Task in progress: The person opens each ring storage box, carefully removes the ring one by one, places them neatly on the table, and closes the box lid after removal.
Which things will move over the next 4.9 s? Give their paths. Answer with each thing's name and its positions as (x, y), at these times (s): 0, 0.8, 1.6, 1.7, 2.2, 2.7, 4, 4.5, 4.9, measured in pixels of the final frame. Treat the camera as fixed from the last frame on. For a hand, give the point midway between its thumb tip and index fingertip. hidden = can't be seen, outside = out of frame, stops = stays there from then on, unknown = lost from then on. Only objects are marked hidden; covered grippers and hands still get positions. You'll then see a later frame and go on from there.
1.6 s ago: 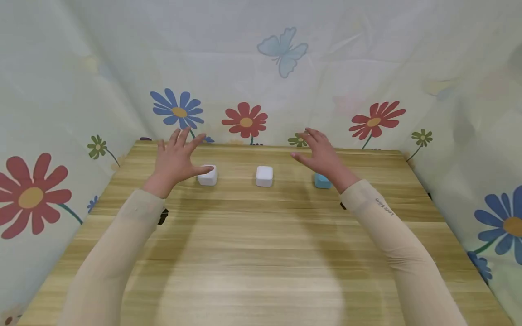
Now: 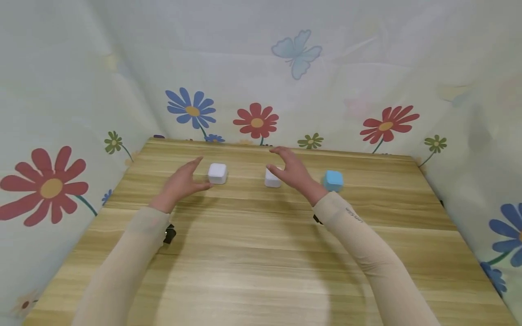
right hand: (264, 158) (239, 160) (231, 158) (230, 159) (222, 166) (219, 169) stops

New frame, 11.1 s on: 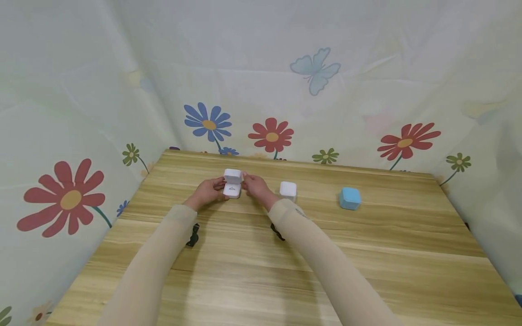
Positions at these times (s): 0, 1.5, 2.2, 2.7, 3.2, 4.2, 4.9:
right hand: (241, 175) (233, 185) (229, 187) stops

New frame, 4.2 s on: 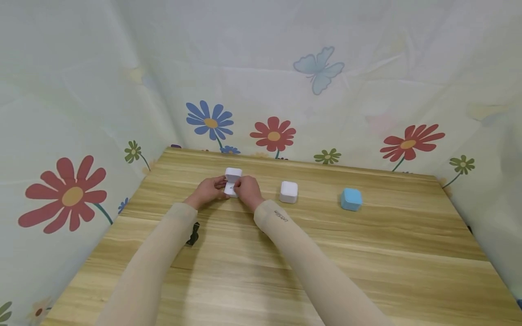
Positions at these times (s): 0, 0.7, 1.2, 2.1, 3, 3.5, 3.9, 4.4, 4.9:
silver ring: (232, 187) (232, 187) (232, 188) (233, 187) (234, 186) (235, 186) (236, 185) (238, 182) (240, 179)
right hand: (231, 188) (230, 189) (231, 188) (232, 188) (233, 186) (234, 185) (234, 185) (235, 182) (237, 179)

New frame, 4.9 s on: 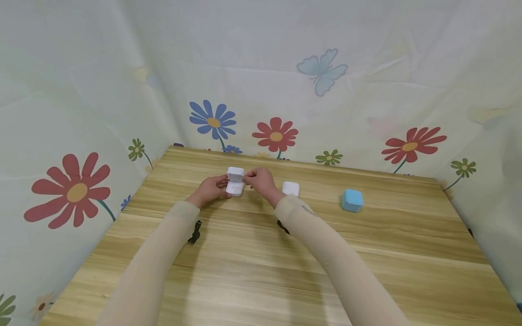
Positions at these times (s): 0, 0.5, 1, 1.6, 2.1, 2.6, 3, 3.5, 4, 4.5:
silver ring: (241, 178) (238, 176) (236, 178) (232, 182) (231, 186) (229, 189) (227, 193) (224, 200) (223, 206) (222, 210)
right hand: (239, 178) (236, 176) (235, 177) (232, 181) (230, 185) (228, 187) (226, 192) (224, 199) (222, 205) (221, 210)

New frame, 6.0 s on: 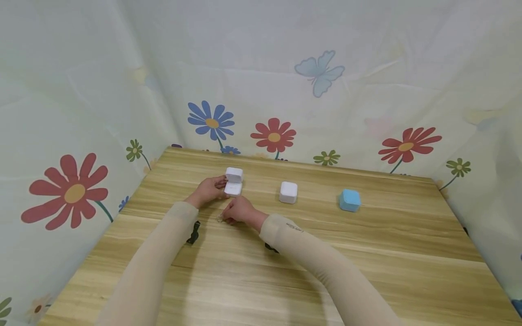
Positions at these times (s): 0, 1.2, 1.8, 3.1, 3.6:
right hand: (219, 216) (220, 217) (219, 217) (220, 209) (224, 200)

